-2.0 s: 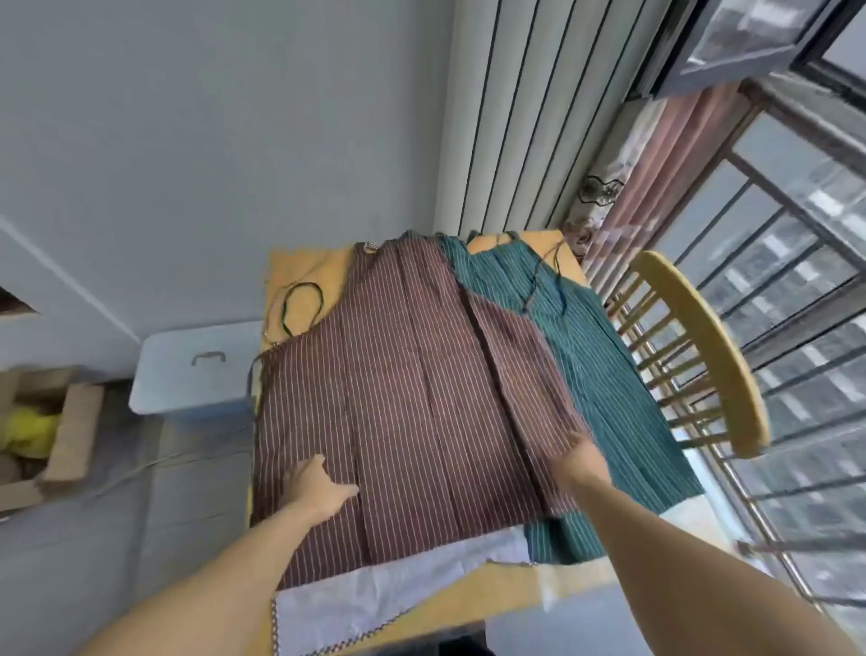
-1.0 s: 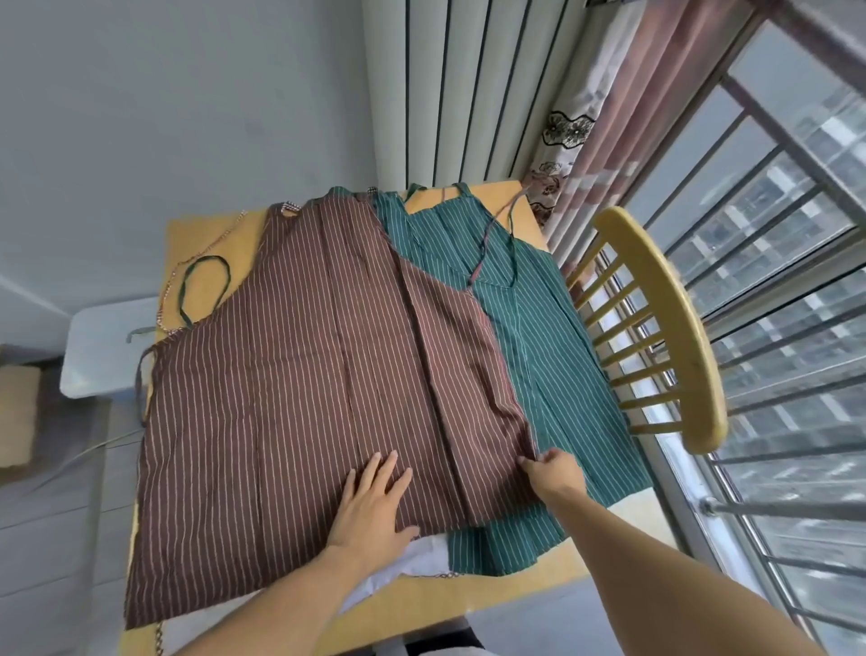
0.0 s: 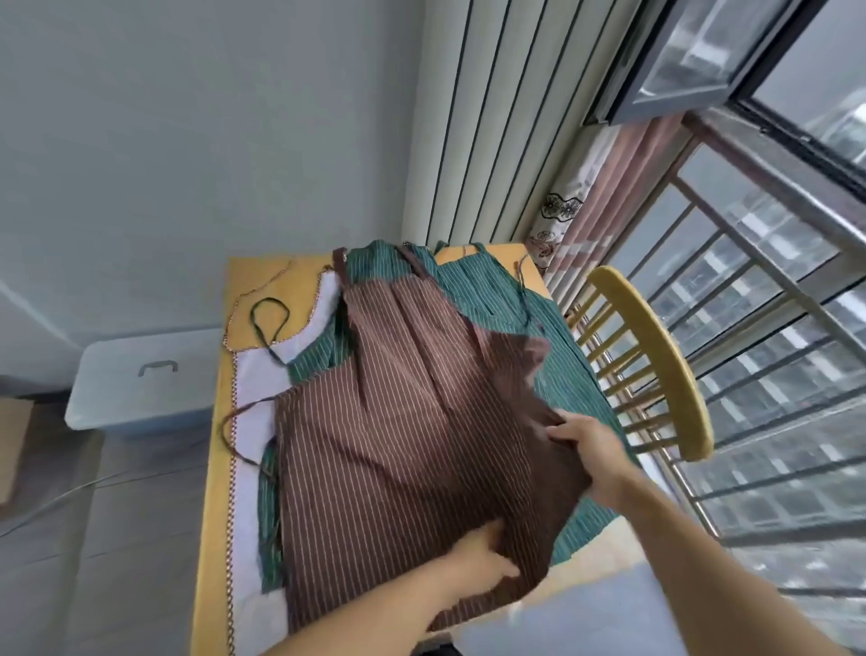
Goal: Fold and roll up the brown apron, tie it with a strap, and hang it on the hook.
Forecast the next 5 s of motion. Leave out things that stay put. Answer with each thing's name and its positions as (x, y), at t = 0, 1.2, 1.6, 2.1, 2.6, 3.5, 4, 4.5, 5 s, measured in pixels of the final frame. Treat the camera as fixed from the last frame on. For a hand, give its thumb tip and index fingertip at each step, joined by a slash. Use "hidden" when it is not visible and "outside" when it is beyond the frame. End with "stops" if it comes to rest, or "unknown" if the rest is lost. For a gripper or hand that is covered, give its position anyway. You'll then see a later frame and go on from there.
brown striped apron: (419, 446) (377, 474) (371, 454) (382, 439) (384, 464) (360, 470) (374, 472) (378, 466) (379, 466)
left hand: (515, 563)/(512, 529) (330, 418)/(324, 406) (308, 399)/(295, 378) (321, 370)/(313, 376) (374, 466)/(364, 416) (347, 492)/(338, 465) (279, 460)/(274, 431) (222, 453)/(204, 440) (304, 372)/(311, 375)
right hand: (545, 442)/(524, 424) (430, 390)/(436, 383) (412, 352)/(425, 347) (451, 335)/(454, 346) (431, 439)/(462, 424) (397, 545)/(386, 486) (406, 436)/(407, 400) (408, 394)/(401, 370) (276, 404)/(278, 398)

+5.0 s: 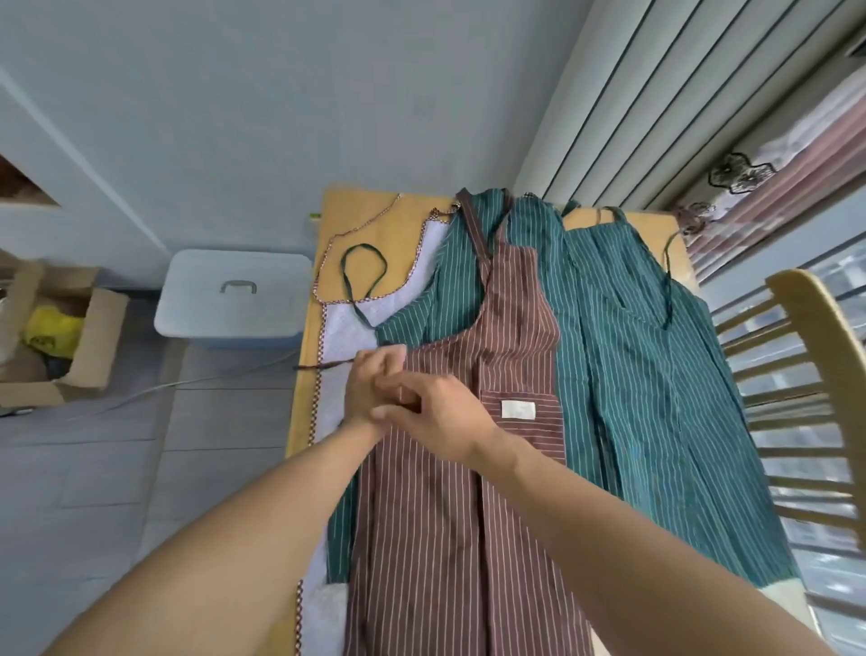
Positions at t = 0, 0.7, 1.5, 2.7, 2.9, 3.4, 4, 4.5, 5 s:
brown striped apron: (471, 473) (460, 480) (461, 475) (457, 485) (457, 488) (410, 468) (408, 447) (410, 413) (412, 422)
left hand: (405, 354)/(411, 357) (315, 361)/(301, 347) (360, 356)/(352, 348) (367, 597)/(345, 590) (377, 573)/(349, 584) (398, 390)/(414, 420) (394, 380)/(383, 387) (399, 372)/(385, 373) (402, 365)/(398, 368)
right hand: (379, 402)/(378, 389) (544, 570)/(580, 570) (543, 581)/(563, 599) (552, 613)/(569, 607) (514, 614)/(509, 565) (383, 633)/(369, 549) (457, 420)/(478, 403) (462, 309)/(453, 318) (459, 340)/(474, 330)

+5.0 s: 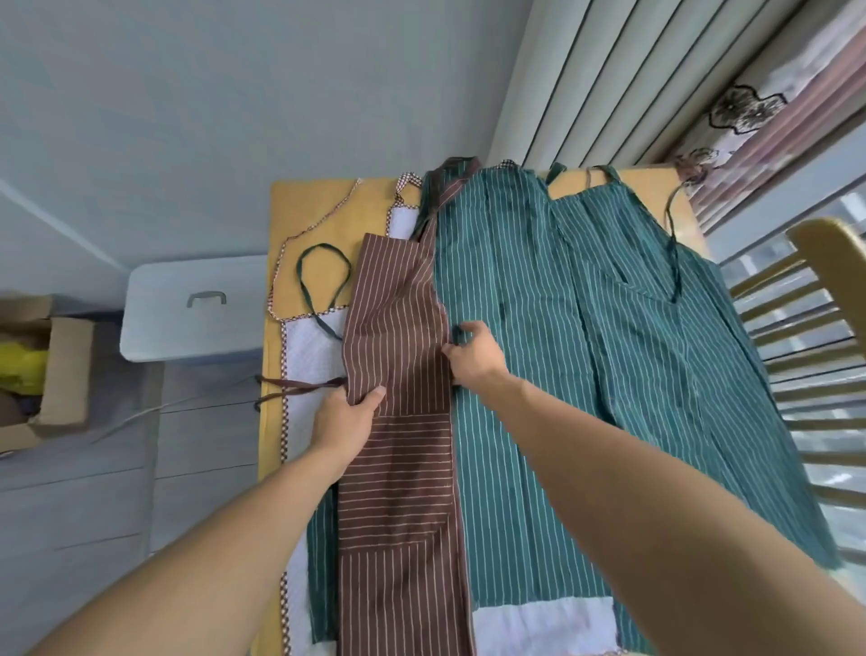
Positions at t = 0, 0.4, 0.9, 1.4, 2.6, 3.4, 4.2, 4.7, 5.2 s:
brown striped apron: (398, 446) (394, 489) (385, 520) (363, 569) (363, 587) (377, 515) (383, 480) (383, 476) (386, 474)
left hand: (378, 384)/(375, 386) (372, 479)/(356, 470) (367, 577)/(334, 602) outside outside (354, 450)/(344, 446) (351, 366)/(340, 361) (360, 341)/(337, 358) (359, 364)/(341, 339)
right hand: (442, 345)/(459, 330) (431, 467)/(446, 456) outside outside outside (431, 448)/(417, 438) (428, 359)/(444, 340) (437, 349)/(439, 347) (426, 354)/(437, 335)

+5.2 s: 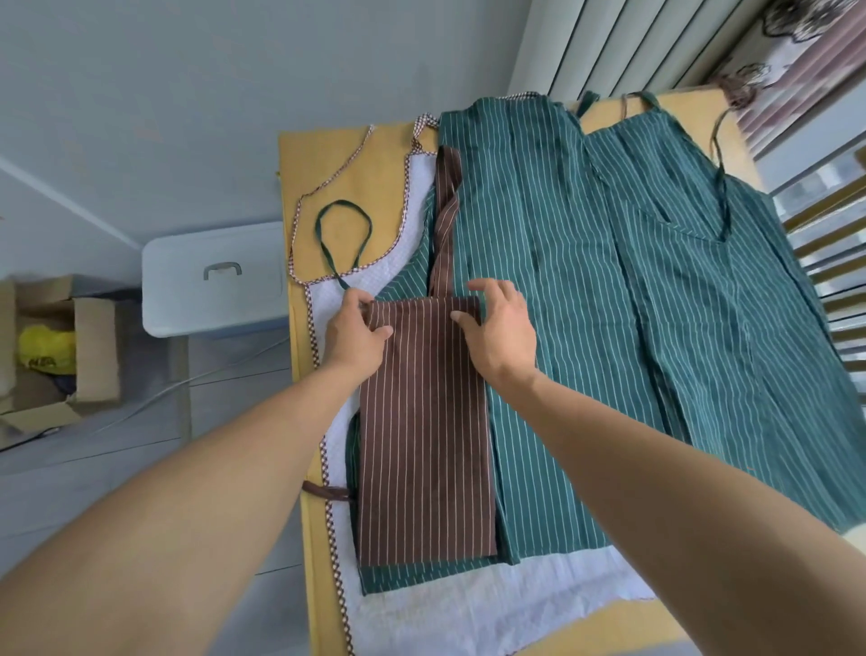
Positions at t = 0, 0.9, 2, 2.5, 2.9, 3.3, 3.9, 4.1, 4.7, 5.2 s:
brown striped apron: (425, 433) (416, 434) (408, 489) (420, 463) (418, 464) (417, 467) (413, 468) (413, 468) (410, 439) (417, 467)
left hand: (389, 324)/(368, 299) (397, 578)/(405, 481) (366, 469)/(362, 494) (387, 456)/(361, 427) (387, 432)/(358, 412) (377, 450)/(346, 445) (392, 539)/(397, 458) (386, 511)/(385, 456) (380, 461)/(383, 439) (385, 432)/(391, 429)
right hand: (459, 309)/(469, 288) (469, 563)/(448, 533) (454, 501)/(456, 490) (460, 447)/(480, 438) (440, 443)/(464, 426) (447, 443)/(483, 419) (459, 532)/(445, 471) (455, 531)/(450, 482) (451, 445)/(462, 468) (452, 453)/(450, 425)

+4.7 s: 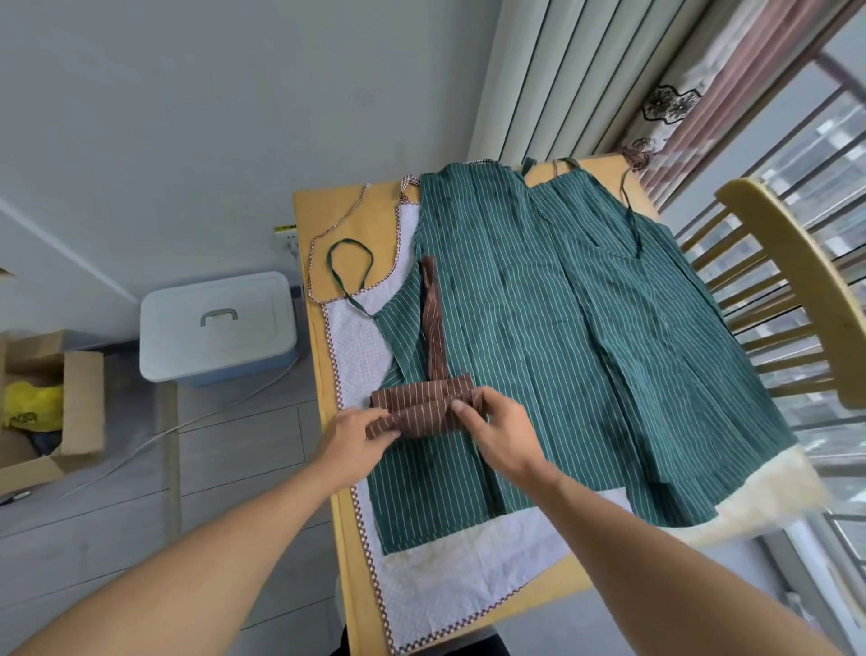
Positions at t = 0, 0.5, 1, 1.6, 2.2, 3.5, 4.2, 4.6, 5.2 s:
brown striped apron: (422, 407) (430, 428) (432, 444) (443, 458) (436, 458) (439, 461) (473, 447) (492, 446) (500, 455)
left hand: (397, 432)/(397, 417) (403, 401)/(405, 404) (389, 441)/(392, 423) (420, 485)/(422, 436) (408, 455)/(416, 421) (436, 400)/(462, 425) (464, 401)/(475, 413) (502, 415)/(498, 415) (487, 405)/(505, 416)
right hand: (456, 402)/(465, 420) (457, 410)/(453, 392) (474, 418)/(468, 414) (494, 459)/(457, 452) (458, 473)/(477, 431) (434, 430)/(444, 406) (474, 453)/(486, 440) (490, 464)/(514, 431) (508, 461)/(501, 447)

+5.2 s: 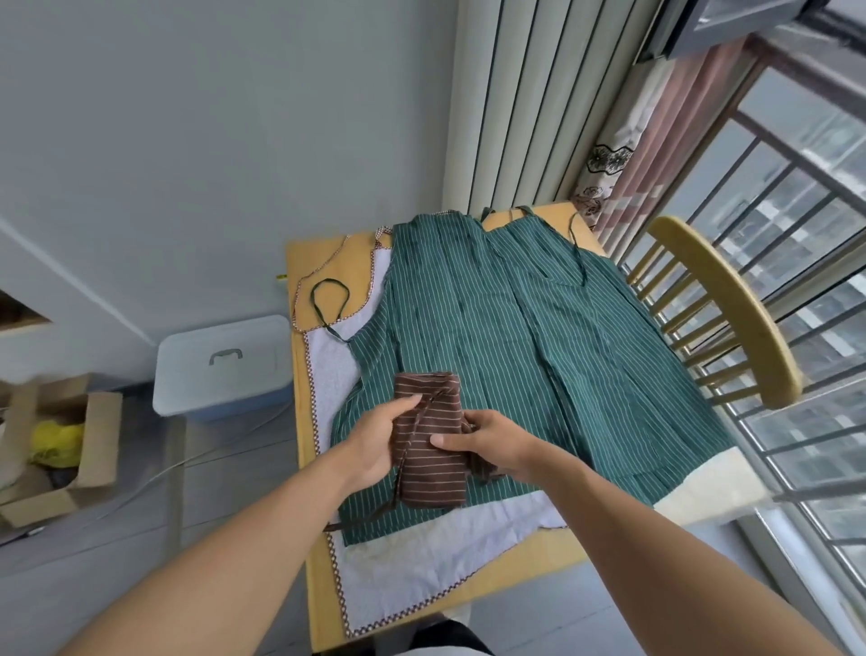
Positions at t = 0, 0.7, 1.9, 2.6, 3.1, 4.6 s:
brown striped apron: (430, 440) (417, 415) (422, 390) (416, 402) (414, 405) (413, 356)
left hand: (418, 397)/(439, 409) (408, 430)/(421, 408) (397, 409)/(415, 415) (413, 385)/(429, 402) (414, 415)/(410, 390) (414, 355)/(409, 363)
right hand: (431, 440)/(435, 435) (426, 424)/(429, 406) (417, 369)/(429, 358) (423, 399)/(413, 373) (406, 407)/(423, 365) (399, 426)/(405, 433)

